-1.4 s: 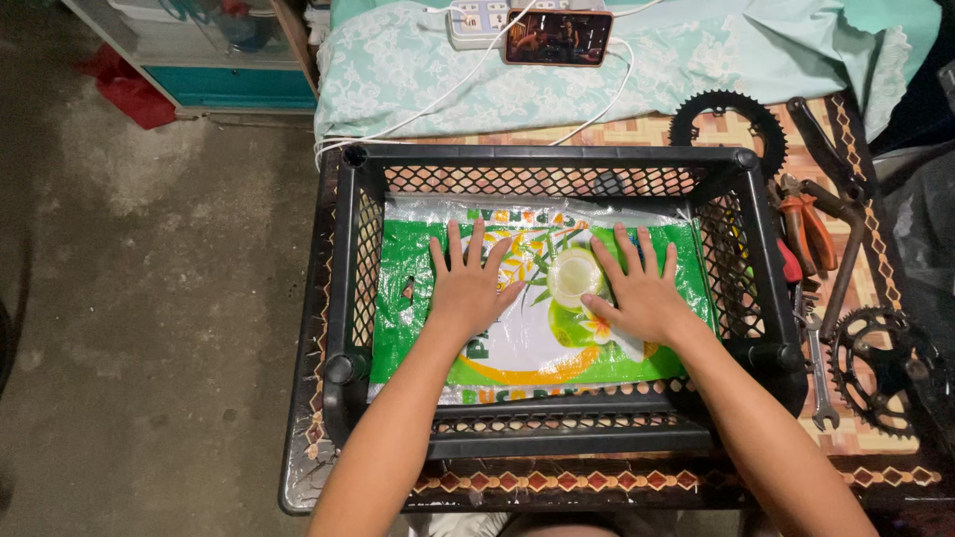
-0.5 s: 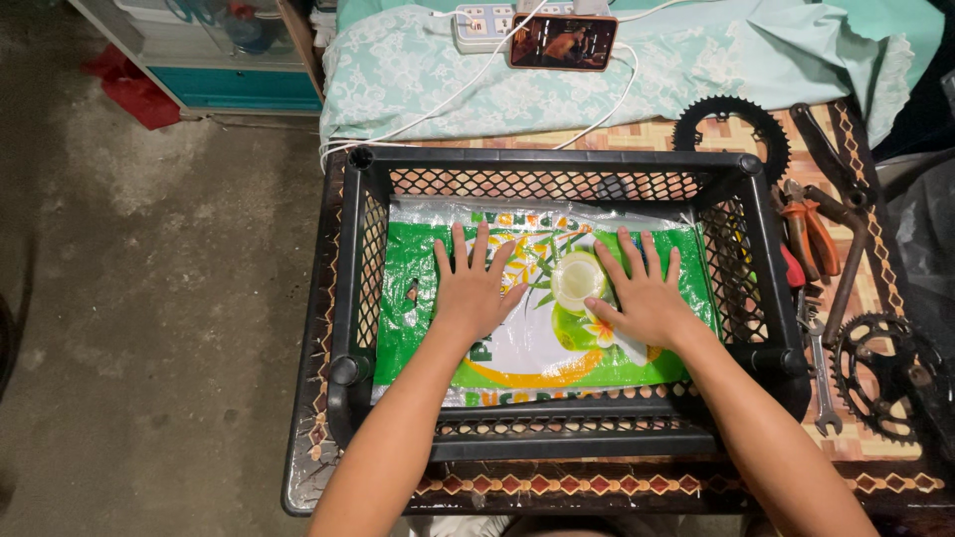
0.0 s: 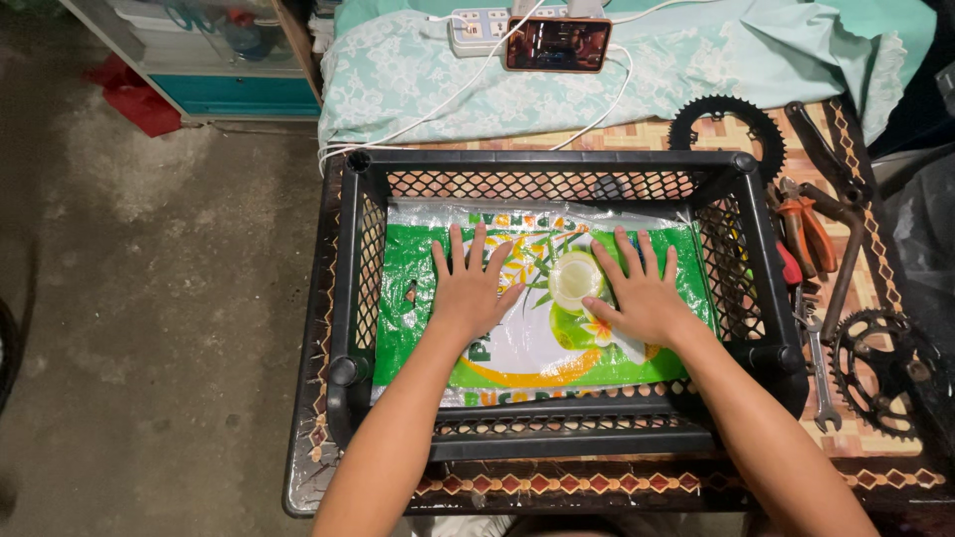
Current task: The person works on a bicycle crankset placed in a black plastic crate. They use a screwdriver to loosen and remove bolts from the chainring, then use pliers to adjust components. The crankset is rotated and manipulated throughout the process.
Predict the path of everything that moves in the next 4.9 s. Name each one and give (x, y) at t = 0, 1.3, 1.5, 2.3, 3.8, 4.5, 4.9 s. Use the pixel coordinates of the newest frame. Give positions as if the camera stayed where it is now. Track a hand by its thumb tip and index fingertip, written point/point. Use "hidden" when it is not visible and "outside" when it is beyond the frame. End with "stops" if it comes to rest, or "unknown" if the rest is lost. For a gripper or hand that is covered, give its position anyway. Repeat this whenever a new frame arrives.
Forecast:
black plastic crate: (558, 298) (558, 298) (569, 302) (542, 310) stops
bicycle crankset with chainring: (891, 371) (891, 371) (891, 371) (891, 371) (952, 397) outside (765, 295)
left hand: (520, 285)/(507, 241) (467, 269)/(461, 228) (380, 278)/(350, 221) (596, 324)/(590, 287) (867, 402)/(890, 384) (852, 343)/(846, 310) (676, 280)/(640, 226)
right hand: (585, 303)/(595, 242) (651, 298)/(663, 246) (739, 291)/(775, 241) (779, 297)/(776, 266) outside outside (820, 359)/(855, 335)

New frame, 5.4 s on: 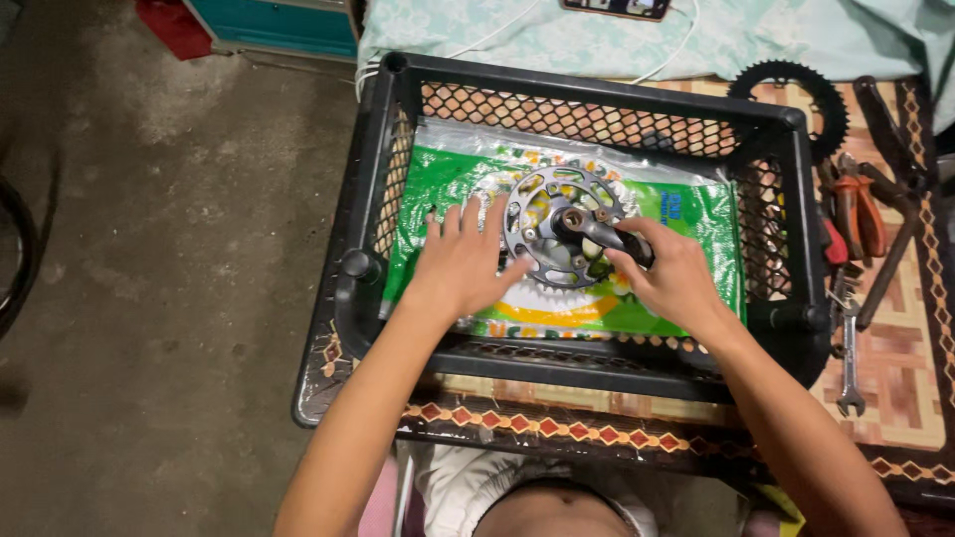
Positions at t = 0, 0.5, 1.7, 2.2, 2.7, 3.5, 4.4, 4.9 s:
bicycle crankset with chainring: (569, 224) (598, 236) (584, 241) stops
thin dark hex key: hidden hidden hidden (868, 299) outside (678, 196) (606, 177) outside
left hand: (530, 265)/(496, 193) (617, 306)/(637, 222) (728, 318)/(846, 285) (749, 305)/(844, 286) (742, 310)/(846, 286) (679, 202)/(671, 197) (614, 192)/(608, 169) (877, 266)/(866, 248)
right hand: (609, 254)/(621, 227) (676, 273)/(684, 246) (898, 288)/(908, 284) (886, 293)/(889, 286) outside (676, 223)/(683, 199) (576, 227)/(575, 210) outside

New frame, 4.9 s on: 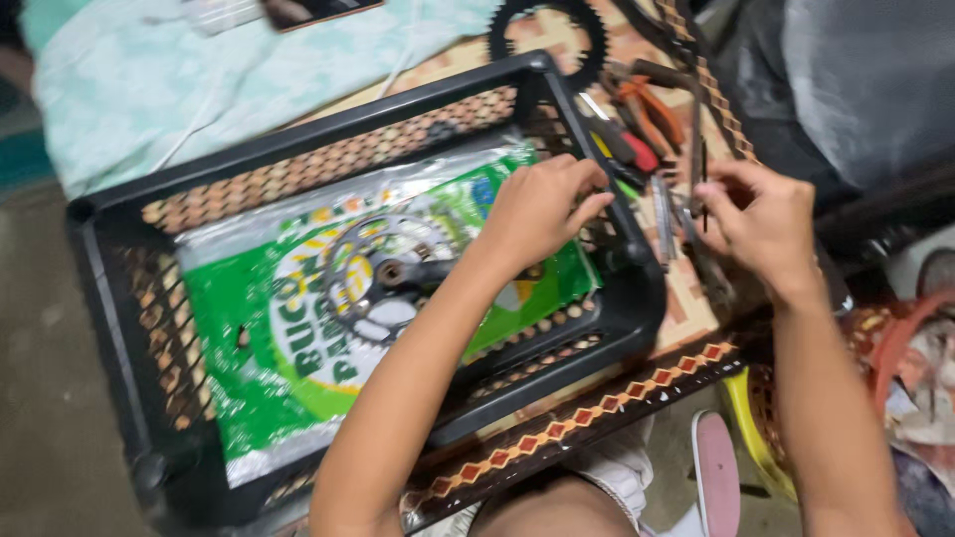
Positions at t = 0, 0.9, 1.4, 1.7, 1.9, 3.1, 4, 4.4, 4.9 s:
metal hex key: hidden (653, 223) (642, 203) (628, 169) (611, 130) (329, 276) (324, 279) (326, 279) (330, 256)
left hand: (611, 198)/(599, 184) (630, 185)/(620, 186) (625, 187)/(616, 186) (578, 191)/(563, 187) (494, 227)/(476, 225) (352, 312)/(347, 297) (363, 313)/(346, 302) (363, 312)/(347, 300) (360, 304)/(345, 296)
right hand: (702, 188)/(706, 174) (659, 205)/(665, 199) (639, 188)/(650, 190) (691, 145)/(690, 149) (607, 142)/(612, 142) (348, 286)/(346, 279) (332, 288)/(319, 275) (332, 286)/(332, 276) (337, 277)/(345, 279)

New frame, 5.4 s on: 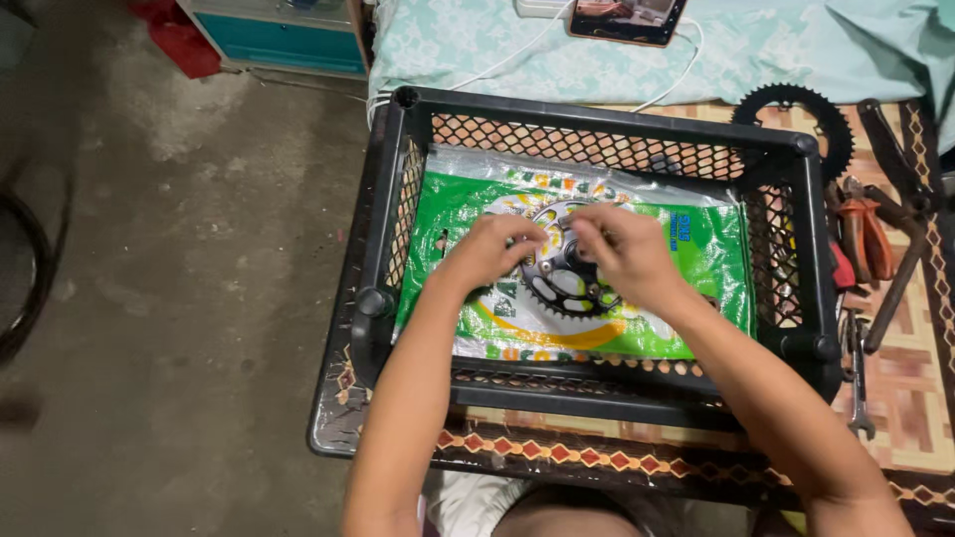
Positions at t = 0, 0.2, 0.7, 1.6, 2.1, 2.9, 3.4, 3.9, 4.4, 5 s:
metal hex key: (564, 222) (553, 266) (546, 267) (542, 266) (539, 268) (555, 285) (555, 286) (556, 285) (560, 284) (556, 275)
left hand: (539, 247)/(544, 235) (526, 238)/(524, 231) (530, 263)/(538, 228) (531, 270)/(542, 231) (529, 272)/(538, 230) (615, 374)/(610, 350) (599, 373)/(603, 359) (597, 372)/(602, 356) (602, 347)/(607, 338) (623, 331)/(615, 318)
right hand: (574, 234)/(570, 230) (561, 265)/(557, 259) (558, 271)/(562, 269) (555, 277)/(561, 280) (538, 283)/(539, 254) (606, 270)/(631, 259) (605, 267)/(633, 262) (605, 266)/(633, 261) (606, 268)/(632, 266) (607, 268)/(632, 271)

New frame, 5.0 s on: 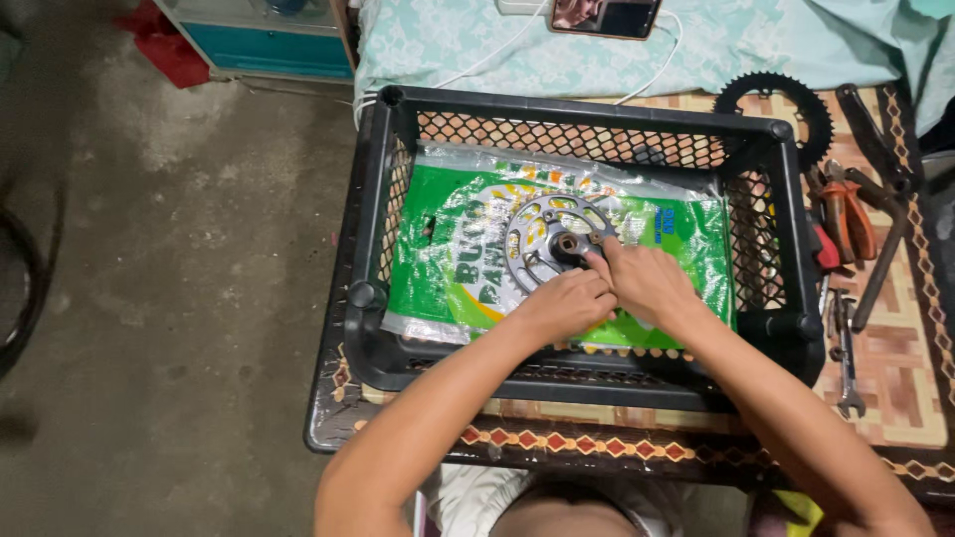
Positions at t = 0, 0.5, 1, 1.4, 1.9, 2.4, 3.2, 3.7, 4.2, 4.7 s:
metal hex key: (543, 267) (542, 265) (582, 298) (566, 304) (504, 279) (500, 277) (519, 266) (512, 243) (527, 247) (545, 249)
left hand: (610, 319)/(601, 307) (597, 329)/(596, 314) (557, 279)/(561, 276) (538, 255)/(546, 255) (514, 252)/(533, 253) (518, 253)/(528, 261) (503, 253)/(507, 234) (497, 246)/(476, 247) (520, 273)/(509, 272) (574, 271)/(571, 292)
right hand: (592, 258)/(616, 260) (589, 255)/(614, 253) (589, 257)/(614, 254) (589, 257)/(615, 254) (588, 257)/(616, 255) (588, 263)/(613, 246) (581, 271)/(596, 232) (585, 256)/(613, 249) stops

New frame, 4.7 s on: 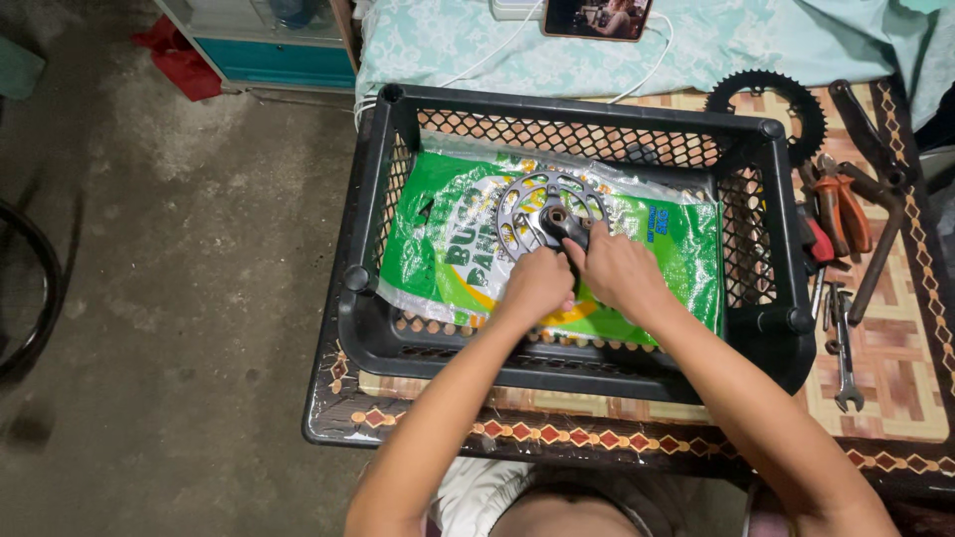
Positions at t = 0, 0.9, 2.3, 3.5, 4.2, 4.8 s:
metal hex key: (537, 239) (512, 225) hidden (530, 211) (520, 217) (513, 197)
left hand: (566, 260)/(563, 281) (488, 227)/(479, 240) (513, 205)/(528, 232) (516, 207)/(520, 236) stops
right hand: (567, 243)/(600, 243) (541, 244)/(560, 213) (545, 246)/(564, 225) (536, 205)/(544, 201) (529, 214)/(522, 217) (520, 208)/(527, 221)

